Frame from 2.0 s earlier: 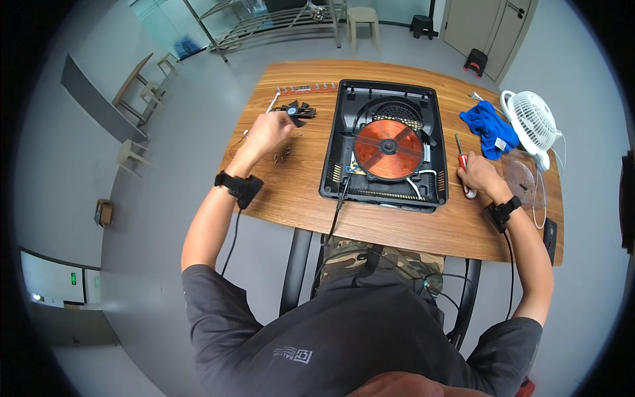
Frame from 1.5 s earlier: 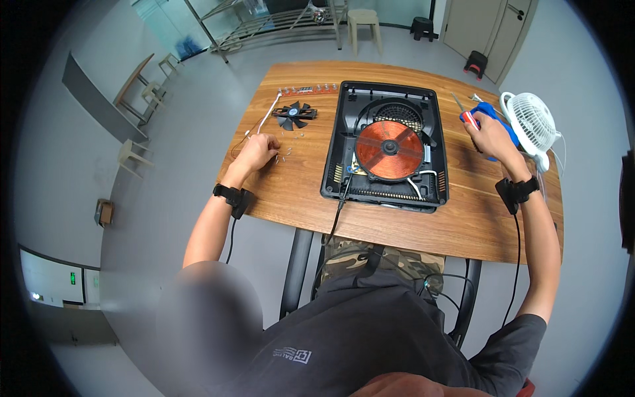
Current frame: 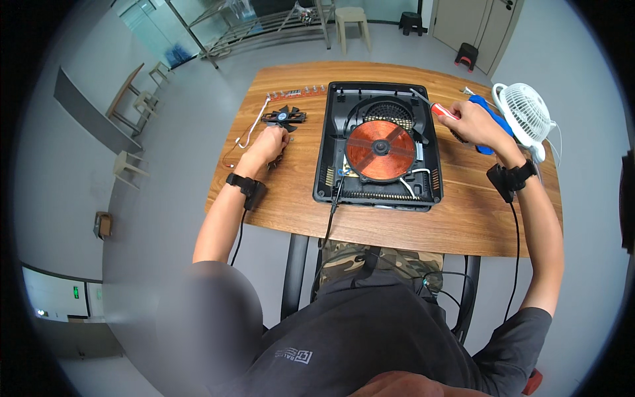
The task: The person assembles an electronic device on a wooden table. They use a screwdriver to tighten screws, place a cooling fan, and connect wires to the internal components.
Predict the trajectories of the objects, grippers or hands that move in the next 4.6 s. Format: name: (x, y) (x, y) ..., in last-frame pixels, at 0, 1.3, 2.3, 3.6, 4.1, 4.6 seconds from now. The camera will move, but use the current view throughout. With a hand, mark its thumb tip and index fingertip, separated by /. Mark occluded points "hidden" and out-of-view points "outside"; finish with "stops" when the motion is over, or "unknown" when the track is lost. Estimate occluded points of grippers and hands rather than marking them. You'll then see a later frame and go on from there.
red and white patterned screwdriver: (442, 111) (389, 136) (391, 141) (387, 139) stops
small metal screw: hidden (346, 150) (364, 176) stops
left hand: (283, 143)/(282, 143) (342, 153)/(345, 147) (360, 168)/(366, 162) (357, 185)/(364, 162) stops
right hand: (441, 117)/(457, 130) (399, 141)/(404, 129) (388, 139)/(394, 114) (385, 136)/(389, 111) (388, 137)/(392, 114) (382, 142)/(387, 118)

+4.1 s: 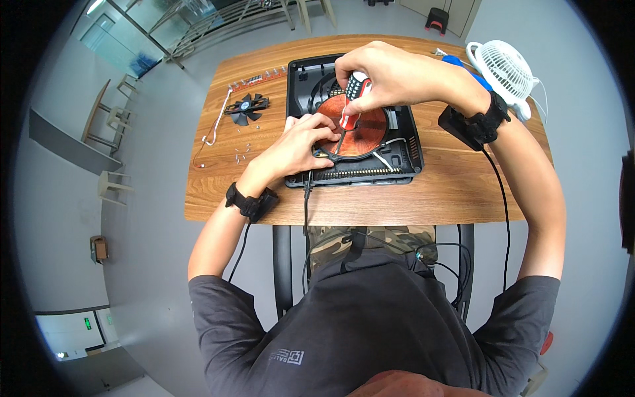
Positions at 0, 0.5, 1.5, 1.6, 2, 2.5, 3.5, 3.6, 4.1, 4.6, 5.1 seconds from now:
red and white patterned screwdriver: (349, 112) (345, 115) (329, 122) (328, 124) (329, 127) (326, 132) (317, 123) (315, 128) (312, 122) (316, 128) (319, 127)
left hand: (329, 167)/(332, 143) (328, 166)/(333, 143) (331, 165)/(335, 137) (329, 166)/(334, 137) (327, 165)/(333, 137) (325, 165)/(334, 137) (323, 132)/(321, 120) (322, 134)/(319, 120) (323, 130)/(319, 119) (327, 137)/(322, 124) (331, 139)/(329, 119)
right hand: (351, 110)/(354, 84) (346, 116)/(349, 89) (315, 114)/(324, 91) (309, 114)/(324, 92) (317, 117)/(339, 101) (310, 126)/(333, 108) (322, 119)/(315, 101) (318, 116)/(320, 108) (317, 113)/(323, 101) (308, 114)/(323, 101) (313, 115)/(319, 106)

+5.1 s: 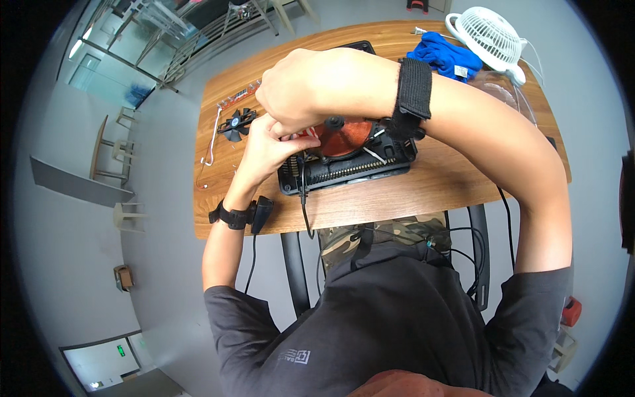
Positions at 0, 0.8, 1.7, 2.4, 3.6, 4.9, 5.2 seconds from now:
red and white patterned screwdriver: (301, 133) (296, 133) (302, 133) (313, 137) (301, 128) (295, 109) (296, 104)
left hand: (316, 143)/(312, 123) (310, 140)/(307, 130) (314, 144)/(311, 122) (315, 141)/(313, 125) (313, 140)/(309, 126) (245, 161)/(243, 156) (242, 157)/(243, 151)
right hand: (291, 124)/(297, 113) (292, 128)/(299, 116) (290, 124)/(301, 108) (308, 125)/(304, 120) (306, 125)/(304, 109) (280, 106)/(287, 75) (284, 102)/(291, 70)

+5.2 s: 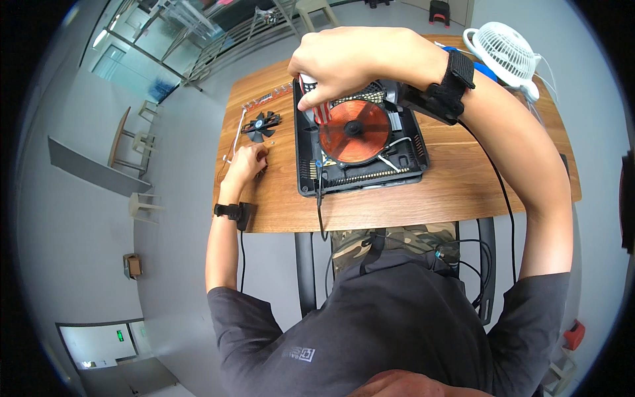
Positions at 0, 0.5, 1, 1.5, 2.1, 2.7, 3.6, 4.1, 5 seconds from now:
red and white patterned screwdriver: (319, 109) (349, 75) (381, 65) (381, 69) (381, 73) (385, 68) (382, 74) (377, 77) (375, 77)
small metal screw: hidden (344, 110) (371, 100) (371, 102) (371, 104) (379, 102) stops
left hand: (263, 157)/(264, 152) (336, 111)/(334, 107) (369, 104)/(365, 101) (371, 106)/(369, 102) (370, 108)/(369, 104) (378, 106)/(376, 100) (370, 115)/(370, 104) stops
right hand: (308, 106)/(315, 78) (337, 66)/(346, 42) (371, 57)/(379, 35) (373, 59)/(379, 39) (374, 67)/(379, 44) (376, 66)/(387, 44) (377, 71)/(383, 51) (365, 70)/(380, 50) (357, 63)/(377, 54)

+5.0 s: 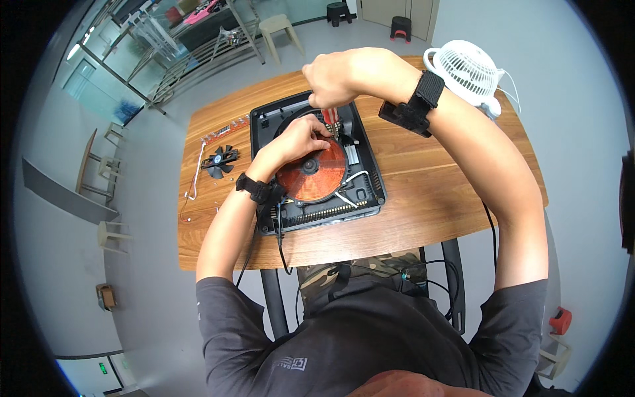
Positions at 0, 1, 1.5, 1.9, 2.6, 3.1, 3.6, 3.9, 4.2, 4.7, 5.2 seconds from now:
right hand: (311, 100)/(331, 88) (308, 101)/(325, 87) (309, 86)/(332, 84) (316, 95)/(317, 77) (315, 96)/(318, 80) (322, 96)/(325, 77) (321, 98)/(319, 79) (318, 94)/(324, 80) (317, 101)/(326, 88) (321, 101)/(328, 88) (324, 103)/(347, 93)

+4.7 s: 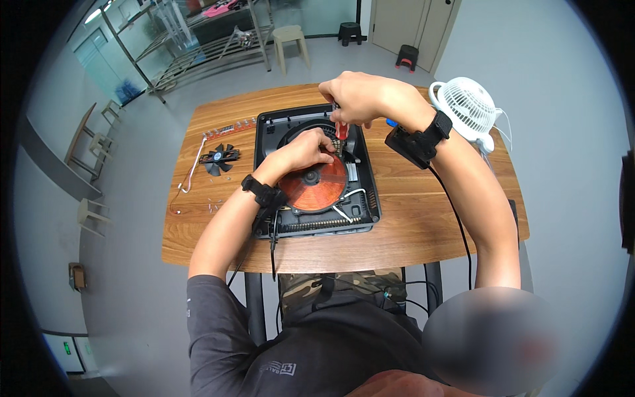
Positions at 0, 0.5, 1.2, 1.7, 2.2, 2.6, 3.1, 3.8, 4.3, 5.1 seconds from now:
red and white patterned screwdriver: (341, 127) (343, 129) (340, 128) (340, 134) (339, 134) (343, 127) (344, 127) (343, 132) (347, 130) (362, 103)
right hand: (336, 116)/(343, 105) (338, 119)/(360, 113) (333, 119)/(341, 107) (336, 121)/(335, 105) (322, 117)/(336, 104) (328, 114)/(344, 105) (335, 118)/(343, 108) (346, 124)/(350, 121) (330, 123)/(360, 113) (351, 89)/(381, 89)

